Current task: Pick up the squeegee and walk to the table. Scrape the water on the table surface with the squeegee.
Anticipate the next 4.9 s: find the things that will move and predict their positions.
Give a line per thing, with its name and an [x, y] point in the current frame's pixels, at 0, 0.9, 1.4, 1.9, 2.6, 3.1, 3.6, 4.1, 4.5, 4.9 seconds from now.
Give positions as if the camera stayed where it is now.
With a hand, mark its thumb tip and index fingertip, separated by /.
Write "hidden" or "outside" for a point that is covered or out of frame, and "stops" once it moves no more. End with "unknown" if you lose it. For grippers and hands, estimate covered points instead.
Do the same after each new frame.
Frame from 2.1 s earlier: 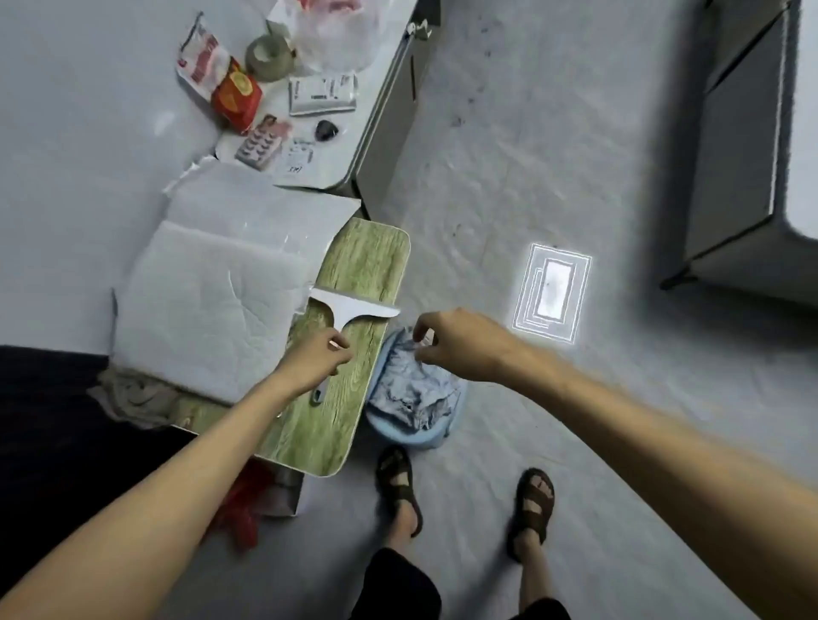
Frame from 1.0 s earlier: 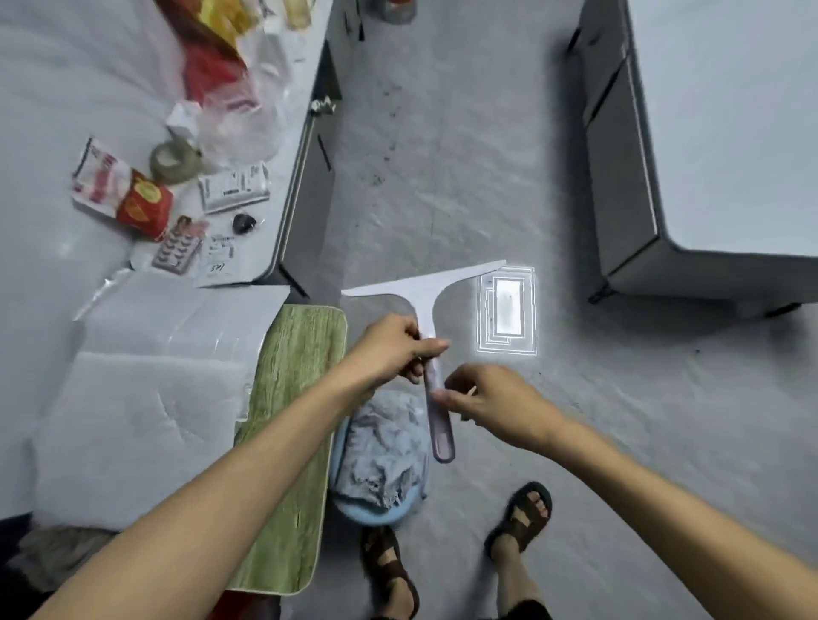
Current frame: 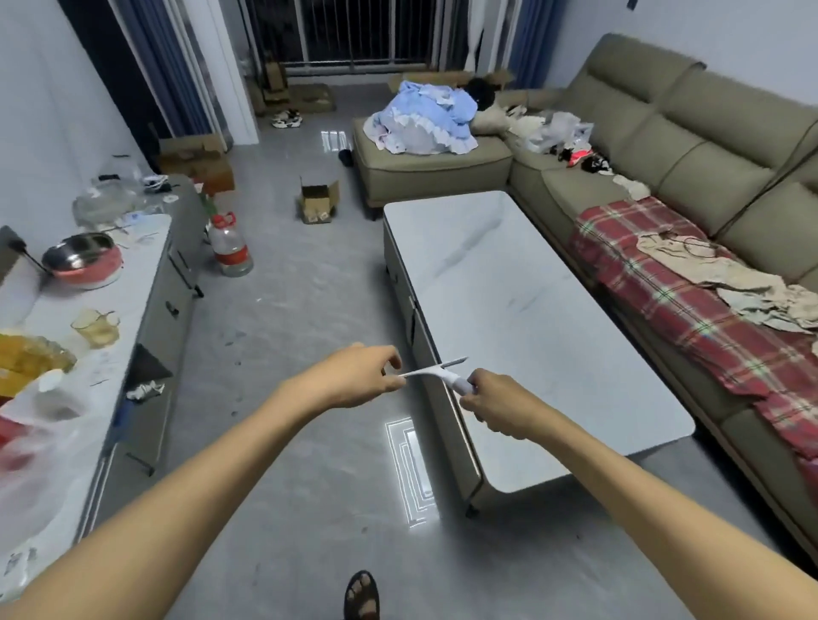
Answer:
white squeegee: [441, 373] [440, 166] [442, 139] [478, 149] [502, 176] [482, 183] [504, 180] [490, 178] [487, 178] [475, 190]
left hand: [405, 367]/[401, 359] [401, 160]/[411, 164] [413, 128]/[414, 133] [441, 143]/[440, 146] [448, 201]/[452, 202] [447, 197]/[452, 202] stops
right hand: [465, 382]/[473, 392] [449, 171]/[453, 181] [453, 150]/[451, 159] [481, 157]/[478, 159] [501, 186]/[501, 185] [478, 191]/[484, 191] [503, 190]/[502, 192] [490, 186]/[488, 188] [483, 187]/[489, 187] [474, 200]/[479, 197]

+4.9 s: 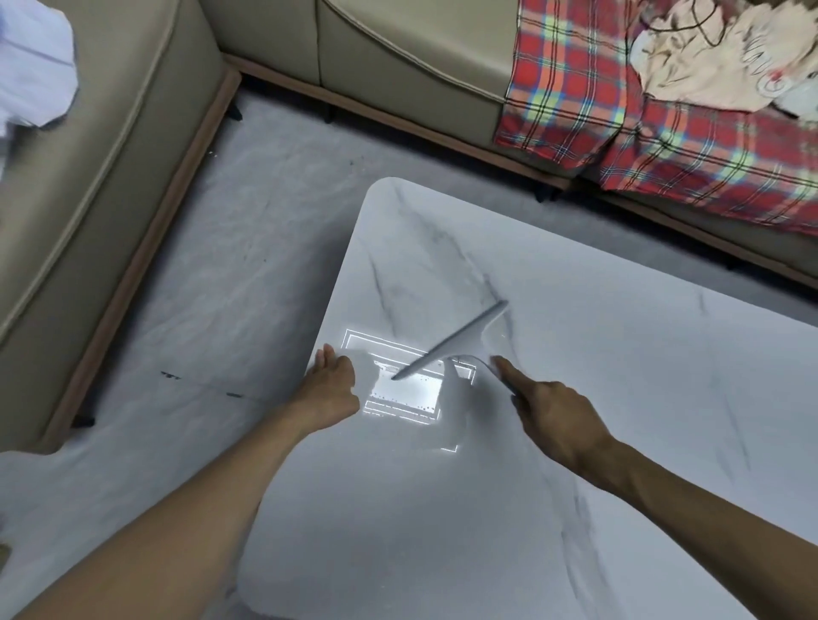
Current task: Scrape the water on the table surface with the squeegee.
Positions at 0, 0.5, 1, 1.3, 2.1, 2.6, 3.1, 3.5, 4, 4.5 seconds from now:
white squeegee: [473, 349] [321, 424] [477, 422] [381, 465] [464, 506] [370, 562] outside [341, 511] [407, 532] [393, 614]
left hand: [345, 400]/[349, 381] [287, 375]/[277, 378] [346, 399]/[320, 387] [291, 388]/[284, 396] [287, 455]/[277, 464] [267, 555]/[259, 568] [213, 574]/[215, 572] [248, 565]/[245, 565] [241, 559]/[235, 559] [278, 602]/[272, 587]
right hand: [518, 393]/[496, 352] [370, 433]/[345, 404] [528, 441]/[509, 407] [422, 479]/[390, 453] [507, 522]/[476, 493] [414, 555]/[381, 539] [356, 601]/[325, 588] [396, 502]/[370, 489] [463, 552]/[441, 512] [455, 612]/[424, 585]

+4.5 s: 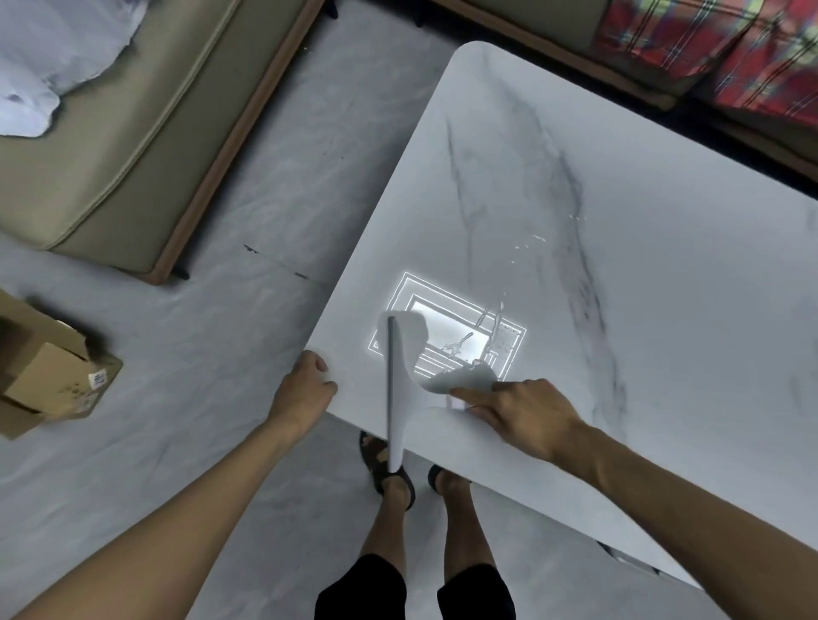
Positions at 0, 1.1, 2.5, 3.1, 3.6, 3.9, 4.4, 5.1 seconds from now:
white squeegee: [426, 398] [508, 409] [579, 383] [668, 293] [663, 95] [656, 156] [729, 113] [695, 110]
left hand: [328, 386]/[324, 373] [365, 384]/[363, 362] [442, 391]/[431, 372] [461, 361]/[471, 358] [480, 272]/[480, 252] [492, 259]/[486, 250] [492, 260]/[484, 250] [467, 270]/[474, 254]
right hand: [481, 403]/[456, 385] [564, 411]/[532, 398] [617, 367]/[588, 366] [738, 301]/[702, 294] [670, 127]/[662, 121] [686, 202]/[671, 172] [733, 141]/[724, 139] [700, 144]/[697, 138]

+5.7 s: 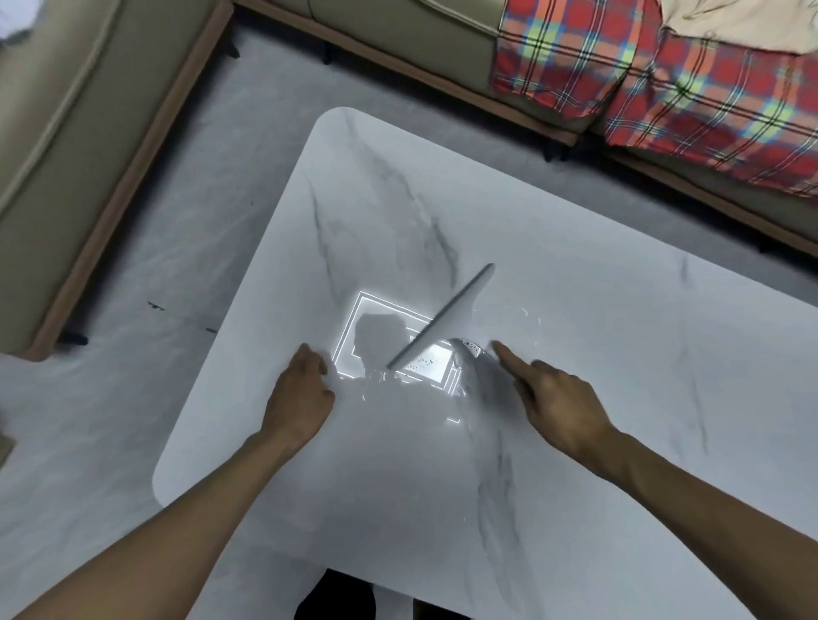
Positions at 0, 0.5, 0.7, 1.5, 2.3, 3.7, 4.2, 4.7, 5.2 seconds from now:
white squeegee: [468, 331] [538, 222] [488, 192] [541, 408] [555, 446] hidden hidden [689, 387] [608, 286]
left hand: [320, 388]/[320, 372] [307, 397]/[313, 387] [284, 390]/[286, 375] [364, 461]/[356, 428] [394, 469]/[378, 443] [487, 406]/[462, 374] [486, 408]/[461, 376] [483, 407]/[461, 378] [478, 405]/[459, 379]
right hand: [518, 378]/[496, 339] [545, 254]/[541, 242] [477, 231]/[482, 211] [614, 437]/[579, 408] [635, 473]/[596, 450] unknown

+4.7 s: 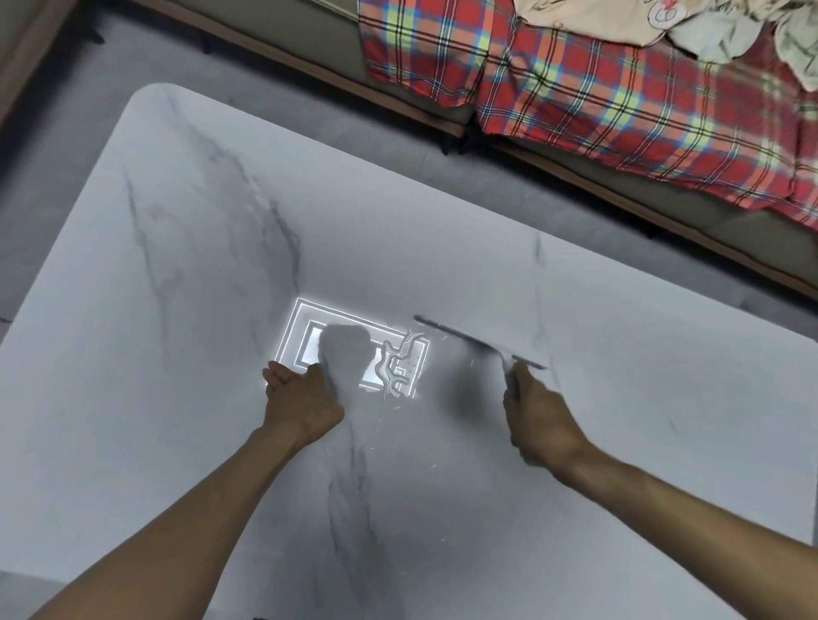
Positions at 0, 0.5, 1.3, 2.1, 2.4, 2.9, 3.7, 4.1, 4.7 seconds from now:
white squeegee: [506, 357] [432, 260] [516, 268] [476, 472] [469, 491] [236, 611] outside [195, 593] [500, 579]
left hand: [325, 397]/[310, 369] [317, 396]/[305, 370] [295, 451]/[300, 427] [279, 510]/[283, 477] [260, 511]/[261, 507] [176, 566]/[170, 589] [177, 590]/[177, 574] [142, 608]/[140, 592] [300, 608]/[310, 582]
right hand: [516, 368]/[507, 361] [449, 302]/[447, 269] [524, 300]/[526, 279] [539, 523]/[508, 481] [512, 549]/[494, 504] [296, 603]/[269, 572] outside/[320, 617] [257, 578]/[230, 555] outside/[536, 574]

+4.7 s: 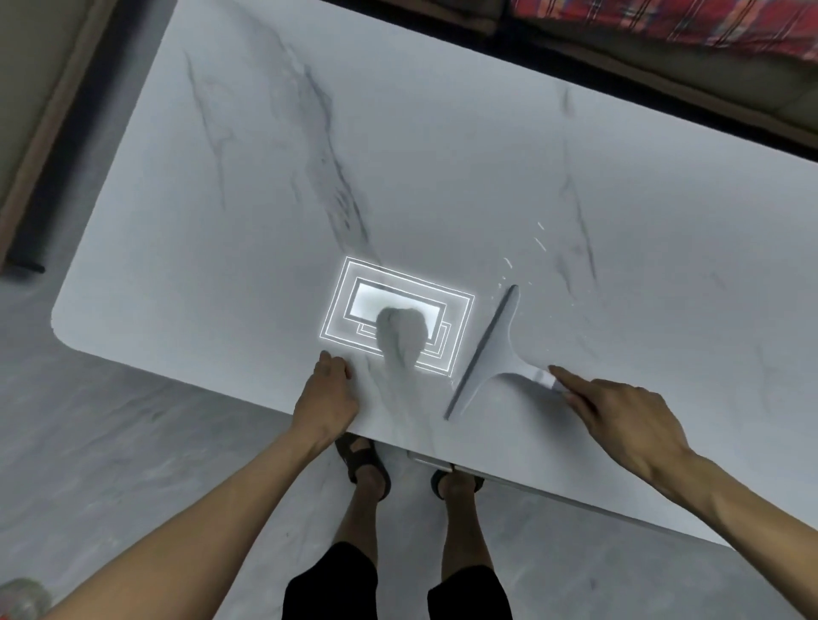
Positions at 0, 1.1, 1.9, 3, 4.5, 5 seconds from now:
white squeegee: [515, 364] [579, 410] [617, 421] [529, 365] [582, 262] [706, 133]
left hand: [338, 395]/[346, 379] [401, 407]/[401, 398] [413, 402]/[408, 390] [430, 354]/[421, 346] [448, 284]/[453, 274] [503, 278]/[501, 269]
right hand: [571, 391]/[550, 363] [643, 420]/[608, 398] [677, 418]/[643, 402] [569, 354]/[549, 347] [648, 263]/[623, 258] [736, 161]/[713, 175]

